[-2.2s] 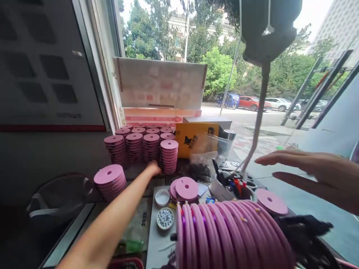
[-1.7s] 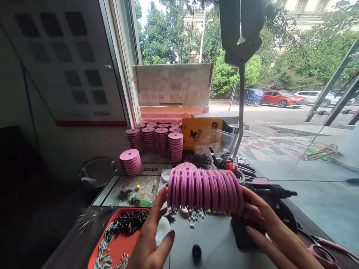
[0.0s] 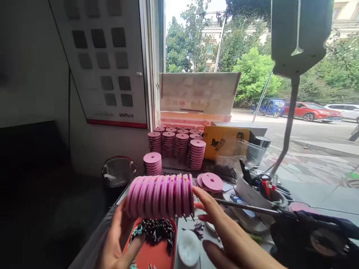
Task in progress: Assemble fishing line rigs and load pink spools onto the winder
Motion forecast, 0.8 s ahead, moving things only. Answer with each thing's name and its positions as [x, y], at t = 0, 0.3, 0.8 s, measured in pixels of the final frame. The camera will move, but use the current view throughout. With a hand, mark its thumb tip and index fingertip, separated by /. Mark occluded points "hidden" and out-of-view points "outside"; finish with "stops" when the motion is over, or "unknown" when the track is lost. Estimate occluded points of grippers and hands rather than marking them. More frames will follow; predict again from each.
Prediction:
stack of pink spools with purple cores: [160, 197] [160, 161] [177, 154]
left hand: [145, 222]/[131, 196] [151, 187]/[144, 173] [167, 159]/[169, 159]
right hand: [214, 246]/[193, 190] [184, 156]/[164, 141] [192, 147]/[180, 144]

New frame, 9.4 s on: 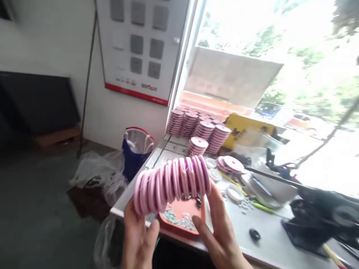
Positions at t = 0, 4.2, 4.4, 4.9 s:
stack of pink spools with purple cores: [172, 184] [314, 181] [313, 182] [314, 187]
left hand: [162, 206]/[144, 182] [293, 156]/[263, 145] [304, 170]/[275, 155] [306, 166]/[279, 160]
right hand: [199, 215]/[210, 184] outside/[326, 152] [303, 148]/[283, 151] [299, 165]/[274, 161]

